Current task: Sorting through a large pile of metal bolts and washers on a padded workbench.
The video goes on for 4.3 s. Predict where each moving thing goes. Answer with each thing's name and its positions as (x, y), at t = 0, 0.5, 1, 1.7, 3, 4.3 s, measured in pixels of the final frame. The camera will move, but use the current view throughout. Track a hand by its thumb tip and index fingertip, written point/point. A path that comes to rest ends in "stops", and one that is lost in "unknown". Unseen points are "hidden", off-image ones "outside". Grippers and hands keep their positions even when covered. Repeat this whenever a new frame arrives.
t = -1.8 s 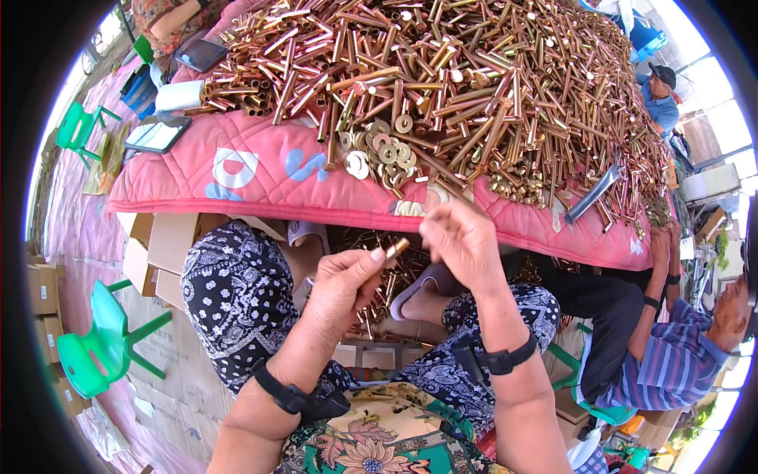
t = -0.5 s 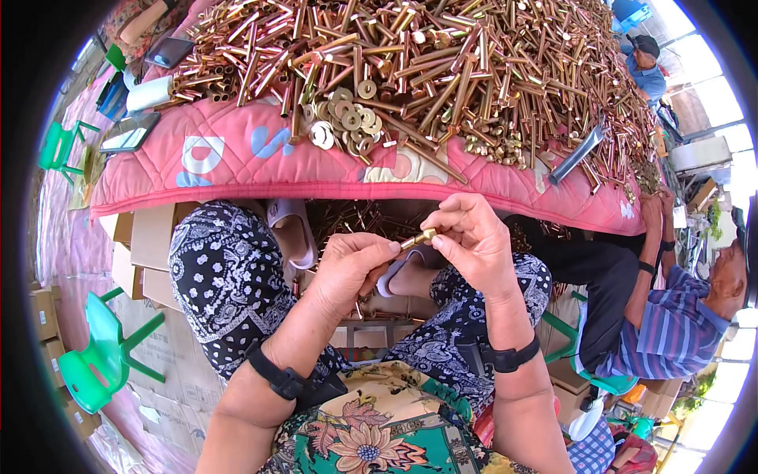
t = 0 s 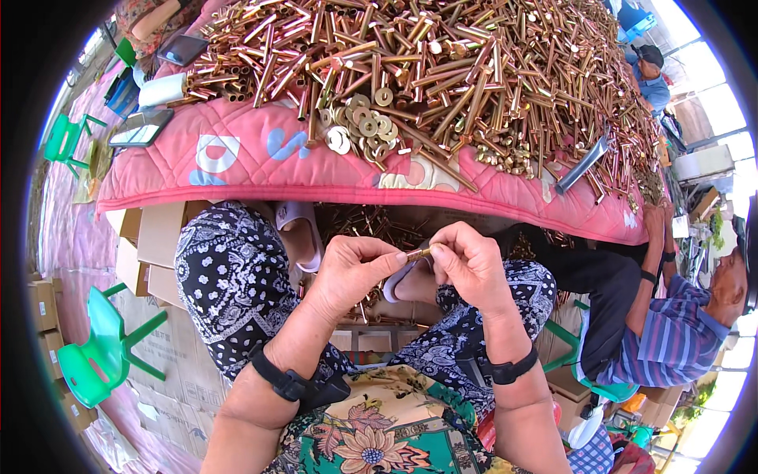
long brass bolt: (448, 171) (448, 171) (450, 171) (353, 208) (336, 208) (386, 192)
left hand: (403, 255)/(401, 258) (393, 256)/(391, 258) (395, 260)/(389, 242) (354, 216)/(366, 238) (335, 207)/(355, 238) (384, 199)/(399, 214)
right hand: (433, 246)/(432, 244) (418, 247)/(423, 254) (471, 187)/(480, 177) (383, 160)/(399, 157) (464, 81)/(491, 57) (453, 147)/(458, 132)

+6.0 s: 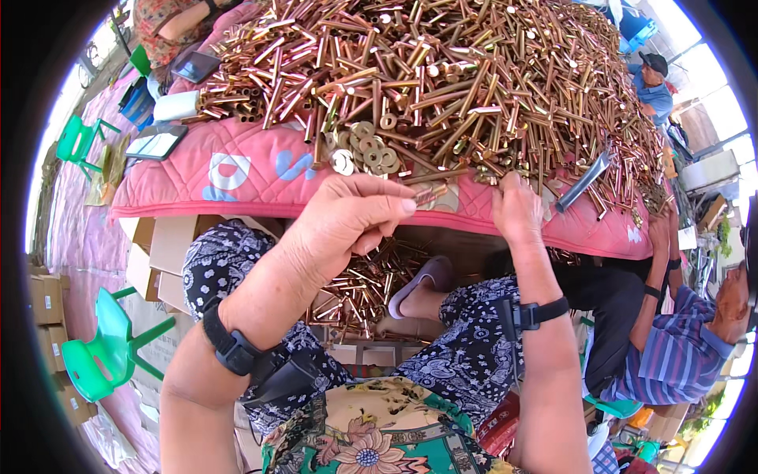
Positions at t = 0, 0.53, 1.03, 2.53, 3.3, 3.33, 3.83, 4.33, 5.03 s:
long brass bolt: (417, 199) (411, 238) (401, 253) (419, 269) (412, 264) (412, 265) (424, 293) (422, 295) (415, 324)
small brass nut: hidden (440, 228) (436, 251) (445, 266) (439, 263) (438, 264) (448, 292) (446, 309) (444, 331)
left hand: (406, 210)/(412, 205) (399, 246)/(406, 239) (398, 260)/(402, 250) (415, 266)/(403, 285) (412, 273)/(386, 274) (412, 273)/(383, 278) (422, 288)/(406, 317) (422, 289)/(402, 308) (420, 306)/(395, 335)
right hand: (497, 191)/(505, 188) (438, 237)/(433, 218) (435, 236)/(439, 251) (436, 262)/(444, 261) (440, 253)/(440, 271) (440, 253)/(440, 271) (430, 301)/(443, 290) (435, 292)/(444, 294) (427, 340)/(440, 318)

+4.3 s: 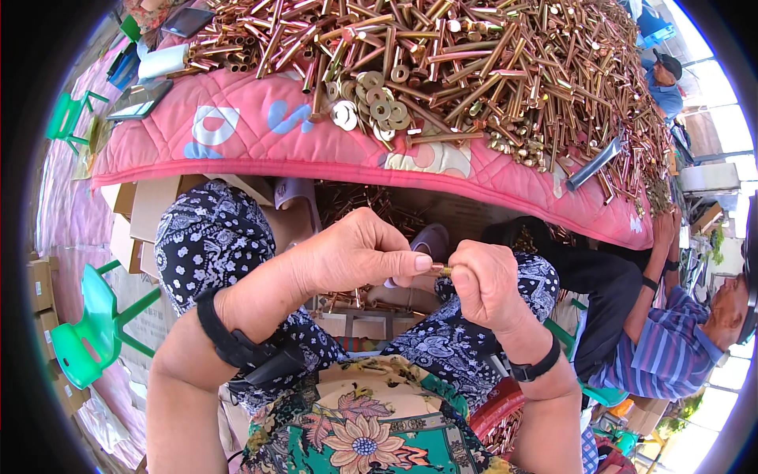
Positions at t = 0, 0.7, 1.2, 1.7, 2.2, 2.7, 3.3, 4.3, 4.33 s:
long brass bolt: (431, 269) (423, 303) (427, 266) hidden hidden hidden hidden hidden hidden
long brass bolt: (445, 137) (445, 137) (445, 137) (445, 137) (443, 167) (374, 176) (402, 170) (429, 206) (429, 204)
small brass nut: (460, 287) (455, 312) (447, 268) hidden hidden hidden hidden hidden hidden
flat metal washer: hidden hidden hidden hidden hidden (398, 113) (410, 135) stops
left hand: (431, 263)/(407, 283) (431, 282)/(399, 314) (418, 256)/(396, 276) (393, 253)/(382, 241) (413, 206)/(413, 176) (370, 182)/(380, 210) (397, 171)/(410, 193) (413, 235)/(430, 229) (415, 234)/(429, 229)
right hand: (446, 266)/(454, 269) (435, 321)/(452, 297) (437, 273)/(452, 270) (440, 220)/(456, 213) (466, 189)/(469, 175) (399, 121)/(406, 98) (430, 161)/(432, 155) (561, 166)/(565, 159) (559, 163)/(563, 156)

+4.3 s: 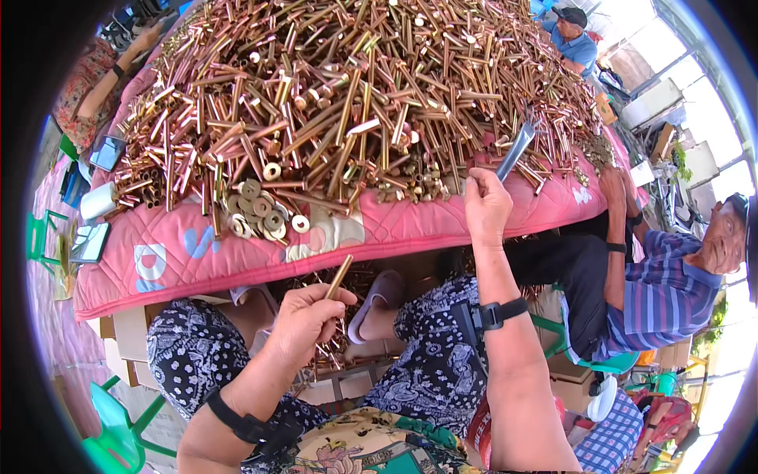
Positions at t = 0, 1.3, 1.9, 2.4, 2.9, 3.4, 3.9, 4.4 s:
long brass bolt: (335, 283) (216, 268) (325, 299) (348, 313) (350, 287) (348, 300) (342, 306) (326, 312)
copper-colored sleeve tube: hidden (169, 169) (378, 227) (354, 308) (356, 283) (361, 292) (359, 296) (343, 304)
small brass nut: hidden hidden hidden hidden (425, 205) (389, 266) (377, 288) (361, 296)
left hand: (337, 309)/(350, 300) (253, 263)/(260, 256) (346, 311)/(358, 305) (352, 287)/(369, 289) (347, 282)/(360, 305) (346, 293)/(357, 315) (341, 303)/(345, 313) (331, 310)/(328, 313)
right hand: (470, 180)/(472, 172) (178, 174)/(170, 170) (383, 220)/(377, 194) (375, 271)/(378, 283) (419, 206)/(428, 203) (394, 265)/(383, 259) (373, 284)/(375, 284) (355, 286)/(366, 299)

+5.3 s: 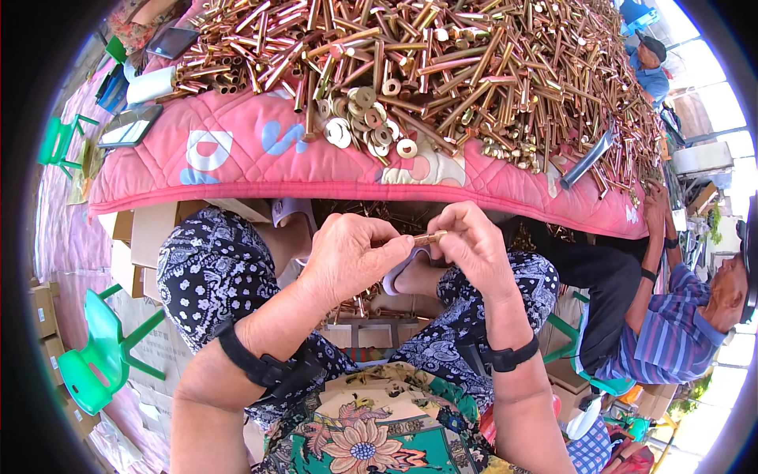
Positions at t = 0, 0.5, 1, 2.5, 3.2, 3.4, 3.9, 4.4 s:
long brass bolt: (424, 130) (420, 126) (385, 175) (331, 162) (285, 148) (346, 176) (423, 235) (424, 249)
copper-colored sleeve tube: hidden hidden hidden hidden (285, 70) (400, 120) (474, 225) (423, 251)
left hand: (403, 243)/(396, 248) (411, 231)/(405, 218) (391, 184)/(407, 190) (355, 195)/(362, 175) (318, 188)/(325, 172) (351, 218)/(366, 203) (389, 253)/(408, 245) (445, 219)/(441, 228)
right hand: (445, 225)/(444, 240) (428, 137)/(436, 135) (426, 154)/(423, 166) (382, 189)/(372, 173) (308, 64)/(303, 58) (429, 112)/(413, 102) (497, 225)/(493, 217) (433, 234)/(439, 231)

